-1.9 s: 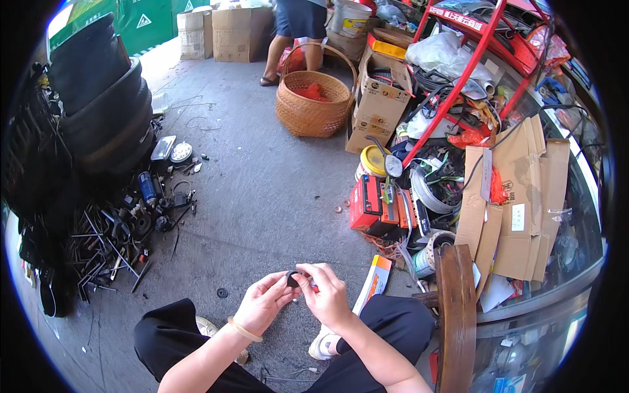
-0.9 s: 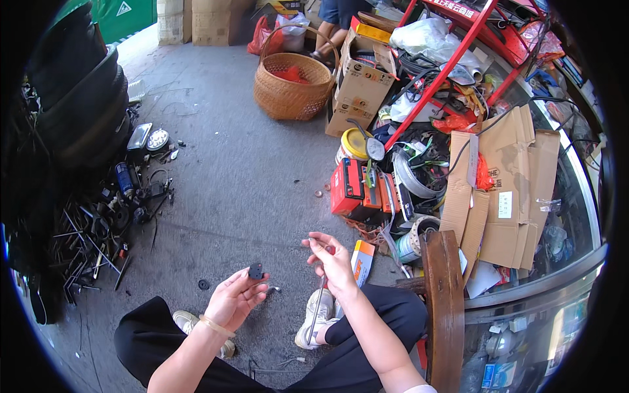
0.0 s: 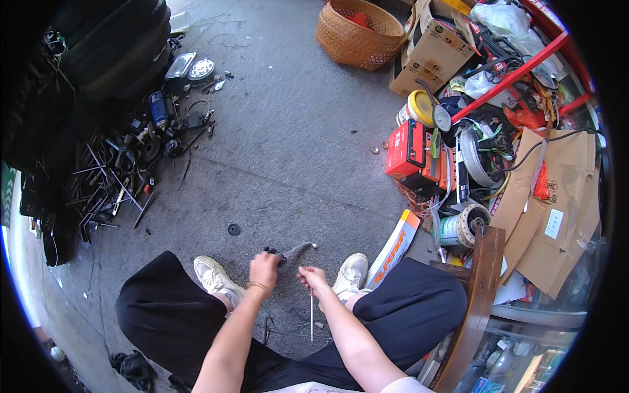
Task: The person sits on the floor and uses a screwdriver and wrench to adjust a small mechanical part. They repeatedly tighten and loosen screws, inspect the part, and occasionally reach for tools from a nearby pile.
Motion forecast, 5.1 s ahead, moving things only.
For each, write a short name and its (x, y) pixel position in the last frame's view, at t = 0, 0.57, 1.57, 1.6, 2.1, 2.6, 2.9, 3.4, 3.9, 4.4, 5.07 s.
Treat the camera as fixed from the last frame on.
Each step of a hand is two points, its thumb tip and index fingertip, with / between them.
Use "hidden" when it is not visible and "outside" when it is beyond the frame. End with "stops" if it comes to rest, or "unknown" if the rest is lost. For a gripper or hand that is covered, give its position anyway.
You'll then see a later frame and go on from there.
red-handled screwdriver: (312, 300) (322, 303) (353, 257) (360, 255) (362, 289) (364, 292) (370, 293) (424, 267) (437, 275) (437, 263) (414, 237)
black brake cylinder with silver lever: (281, 256) (274, 260) (292, 236) (296, 229) (329, 270) (327, 273) (315, 272) (312, 253) (312, 254) (322, 261) (316, 260)
left hand: (274, 263)/(277, 261) (269, 280)/(262, 279) (275, 227)/(277, 240) (276, 224)/(278, 237) (297, 253)/(299, 276) (299, 257)/(321, 272) (294, 254)/(309, 279) (289, 249)/(304, 269) (290, 249)/(304, 265) (297, 250)/(319, 265) (300, 255)/(304, 248)
right hand: (298, 267)/(298, 270) (302, 272)/(305, 270) (338, 208)/(337, 207) (338, 205)/(337, 205) (356, 230)/(348, 245) (347, 235)/(347, 256) (353, 235)/(350, 252) (481, 216)/(462, 231) (532, 245)/(513, 260) (530, 245)/(508, 251) (465, 203)/(465, 195)

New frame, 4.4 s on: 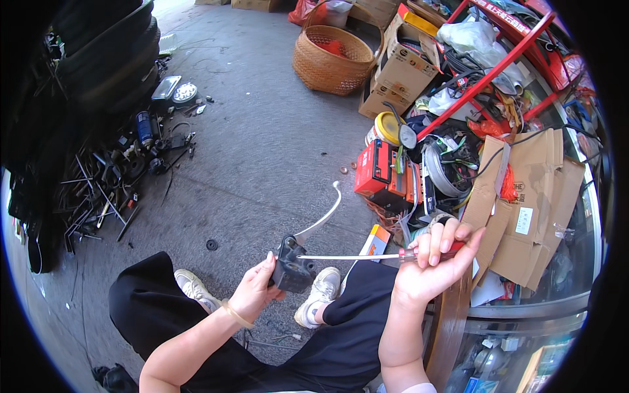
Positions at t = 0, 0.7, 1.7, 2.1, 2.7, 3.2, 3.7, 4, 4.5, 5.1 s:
red-handled screwdriver: (391, 256) (367, 234) (362, 254) (362, 240) (349, 238) (316, 237) (314, 237) (315, 239) (326, 246) (330, 258)
black brake cylinder with silver lever: (291, 264) (286, 263) (266, 243) (269, 235) (238, 252) (235, 255) (235, 249) (244, 240) hidden hidden
left hand: (268, 254)/(289, 268) (271, 258)/(275, 253) (265, 269)/(254, 238) (275, 252)/(280, 233) (237, 255)/(231, 251) (232, 261)/(221, 261) (230, 254)/(227, 251) (235, 236)/(243, 249) (237, 203)/(279, 196) (237, 239)/(275, 213)
right hand: (484, 233)/(459, 239) (411, 200)/(413, 195) (385, 266)/(375, 261) (386, 255)/(377, 256) (368, 245)/(359, 249) (338, 241)/(336, 245) (333, 244)/(332, 246) (339, 246)/(335, 248) (354, 247)/(341, 263) (357, 256)/(341, 269)

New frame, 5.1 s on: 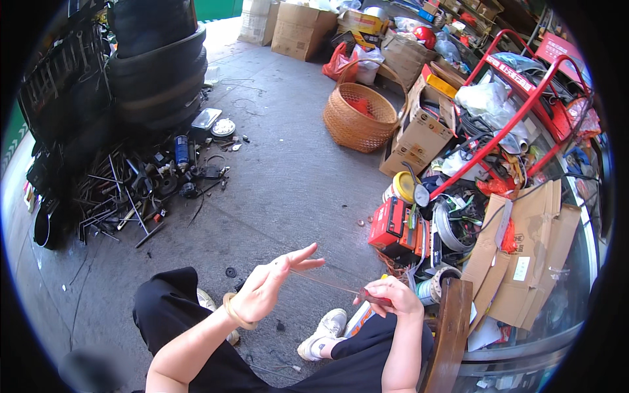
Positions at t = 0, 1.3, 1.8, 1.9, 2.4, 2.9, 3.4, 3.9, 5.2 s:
red-handled screwdriver: (349, 290) hidden (359, 36) (399, 35) (385, 26) (379, 22) (406, 18) (439, 15) hidden
left hand: (286, 260)/(315, 245) (204, 192)/(231, 204) (295, 43)/(310, 64) (337, 24)/(351, 42) (287, 15)/(295, 27) (336, 7)/(338, 16) (319, 24)/(322, 31) (327, 32)/(324, 35) (353, 38)/(350, 41)
right hand: (371, 289)/(356, 300) (272, 276)/(286, 275) (385, 47)/(382, 45) (417, 45)/(417, 38) (382, 26)/(378, 28) (382, 21)/(377, 24) (408, 18)/(404, 21) (439, 15)/(437, 18) (406, 30)/(405, 31)

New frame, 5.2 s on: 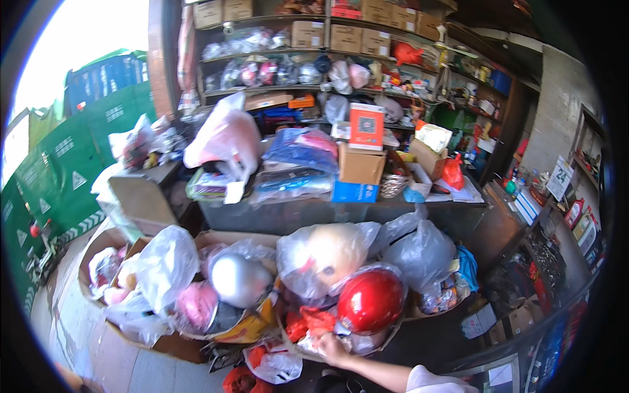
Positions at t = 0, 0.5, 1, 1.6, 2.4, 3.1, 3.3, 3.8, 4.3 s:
right hand: (310, 347)/(310, 337) outside outside unknown

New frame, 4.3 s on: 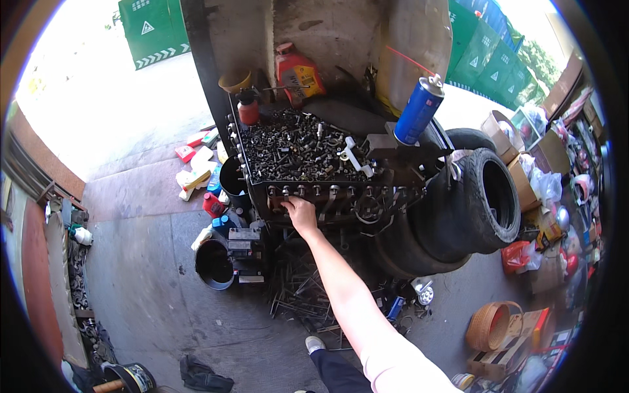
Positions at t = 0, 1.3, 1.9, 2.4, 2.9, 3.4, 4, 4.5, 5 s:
black brake cylinder with silver lever: outside outside outside outside (366, 391) outside outside outside outside
silver wrench: (286, 199) (405, 386) outside outside outside outside outside outside outside
left hand: outside outside outside outside outside/(354, 390) outside/(356, 392) outside/(357, 391) outside (345, 392)/outside
right hand: (285, 200)/(289, 200) (398, 385)/(398, 386) outside outside outside outside outside outside outside

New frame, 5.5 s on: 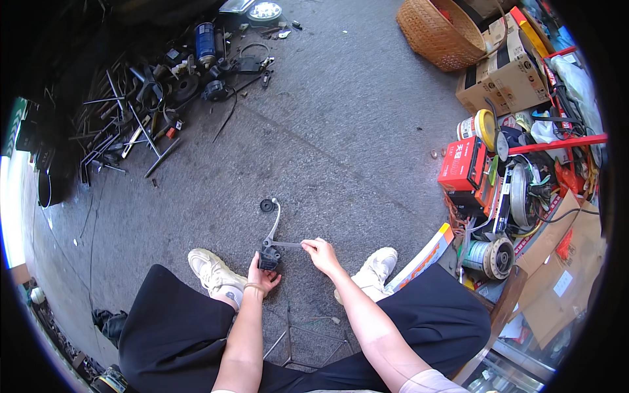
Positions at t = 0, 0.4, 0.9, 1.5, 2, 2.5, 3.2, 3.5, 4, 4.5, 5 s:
silver wrench: (287, 245) (287, 243) (284, 173) (160, 169) (24, 169) hidden hidden hidden hidden hidden hidden
left hand: (255, 251)/(269, 262) (256, 250)/(271, 262) (229, 202)/(224, 216) (161, 174)/(168, 170) (21, 166)/(26, 168) unknown
right hand: (303, 246)/(304, 241) (302, 243)/(304, 239) (300, 169)/(299, 166) (158, 170)/(166, 167) (59, 135)/(90, 108) (265, 145)/(300, 152) (37, 252)/(59, 263) (25, 240)/(44, 245) (17, 237)/(34, 244) (25, 241)/(42, 245) (38, 268)/(56, 275)

